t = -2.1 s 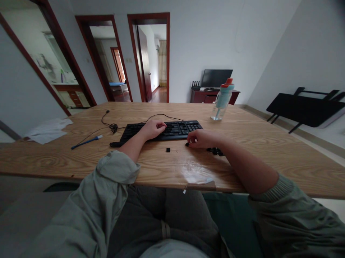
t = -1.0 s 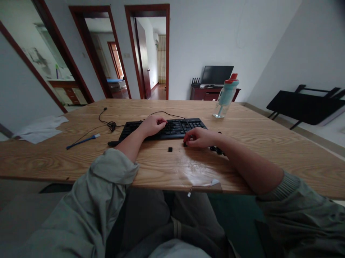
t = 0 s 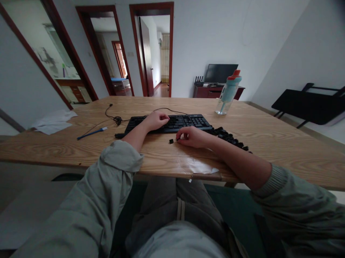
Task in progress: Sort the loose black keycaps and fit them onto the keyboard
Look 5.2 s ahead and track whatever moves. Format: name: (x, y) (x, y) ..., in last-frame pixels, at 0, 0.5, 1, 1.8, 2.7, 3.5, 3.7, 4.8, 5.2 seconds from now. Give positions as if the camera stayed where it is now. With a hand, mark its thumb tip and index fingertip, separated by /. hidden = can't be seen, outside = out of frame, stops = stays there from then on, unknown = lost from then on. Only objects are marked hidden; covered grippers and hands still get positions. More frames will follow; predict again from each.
left hand: (169, 123)/(169, 123) (170, 144)/(169, 141) (170, 142)/(171, 140) (173, 127)/(169, 129) (170, 124)/(168, 126) stops
right hand: (181, 142)/(177, 142) (178, 142)/(176, 141) (179, 142)/(175, 141) (203, 126)/(202, 126) (202, 136)/(199, 135) (187, 138)/(184, 139) (188, 139)/(184, 138) (197, 137)/(198, 135) (200, 142)/(199, 141)

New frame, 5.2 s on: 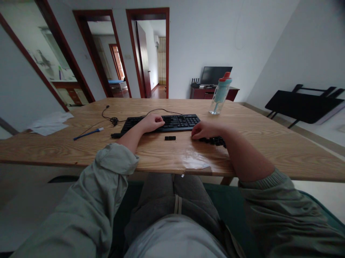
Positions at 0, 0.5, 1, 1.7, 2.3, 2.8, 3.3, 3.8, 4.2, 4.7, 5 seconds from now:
black keycap: hidden hidden hidden hidden (192, 134) (183, 136) (184, 138) (185, 139) (186, 138) (181, 138) (180, 138)
right hand: (193, 140)/(192, 139) (184, 137)/(182, 138) (184, 140)/(181, 139) (194, 127)/(194, 129) (194, 134)/(194, 135) (185, 135)/(188, 140) (188, 137)/(180, 137) (187, 137)/(183, 137) (189, 139)/(184, 139) (185, 139)/(183, 138) (185, 139)/(182, 138)

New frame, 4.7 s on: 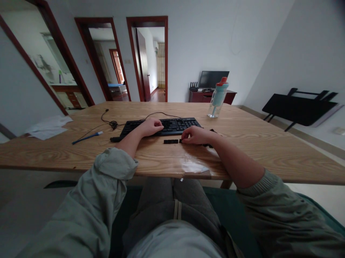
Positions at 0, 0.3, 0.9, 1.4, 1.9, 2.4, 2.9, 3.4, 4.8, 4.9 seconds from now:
black keycap: hidden hidden hidden hidden (203, 133) (187, 137) (184, 138) stops
right hand: (184, 142)/(182, 142) (184, 142)/(181, 142) (197, 125)/(196, 123) (204, 132)/(201, 132) (204, 134)/(203, 135) (189, 139)/(189, 139) (184, 139)/(183, 138) (185, 142)/(182, 141) stops

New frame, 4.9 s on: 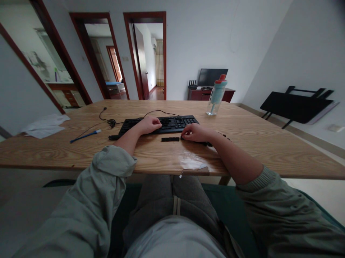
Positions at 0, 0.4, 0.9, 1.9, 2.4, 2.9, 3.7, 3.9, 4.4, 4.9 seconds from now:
black keycap: (182, 138) (181, 139) (179, 139) (178, 139) hidden hidden (175, 140) stops
left hand: (163, 126)/(160, 129) (163, 126)/(160, 129) (163, 126)/(160, 128) (167, 128)/(164, 130) (181, 133)/(175, 136) (182, 136)/(177, 138) (181, 133)/(175, 138) (180, 132)/(175, 138) (179, 129)/(173, 139) (174, 123)/(170, 133)

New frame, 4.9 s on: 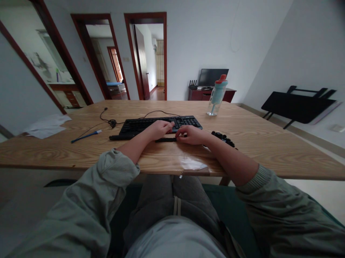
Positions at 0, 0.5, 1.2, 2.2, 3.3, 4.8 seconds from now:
black keycap: hidden hidden (186, 136) (182, 137) (182, 136) (180, 117)
left hand: (174, 123)/(170, 133) (163, 114)/(162, 124) (164, 118)/(162, 128) stops
right hand: (179, 139)/(176, 140) (177, 139)/(174, 140) (190, 135)/(185, 133) (180, 136)/(179, 138) (184, 136)/(180, 136) (181, 118)/(180, 118)

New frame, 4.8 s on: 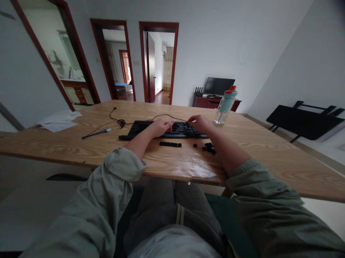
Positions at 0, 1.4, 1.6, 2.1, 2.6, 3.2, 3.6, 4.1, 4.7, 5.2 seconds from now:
black keycap: (195, 145) (195, 145) (195, 145) (195, 145) (195, 145) (195, 145) (195, 145) (195, 145) (199, 147) (192, 136)
left hand: (175, 122)/(170, 132) (175, 122)/(171, 133) (172, 119)/(169, 130) (166, 116)/(164, 125) (167, 115)/(164, 125) (167, 115)/(164, 125) (167, 116)/(164, 126) (177, 120)/(175, 125) (196, 147)/(196, 147) (193, 139)/(194, 139)
right hand: (189, 123)/(188, 123) (185, 124)/(185, 125) (186, 124)/(185, 125) (185, 124)/(185, 125) (188, 128)/(184, 126) (188, 127)/(185, 126) (193, 124)/(188, 122) (195, 124)/(188, 121) (205, 124)/(200, 123) (201, 129)/(195, 127)

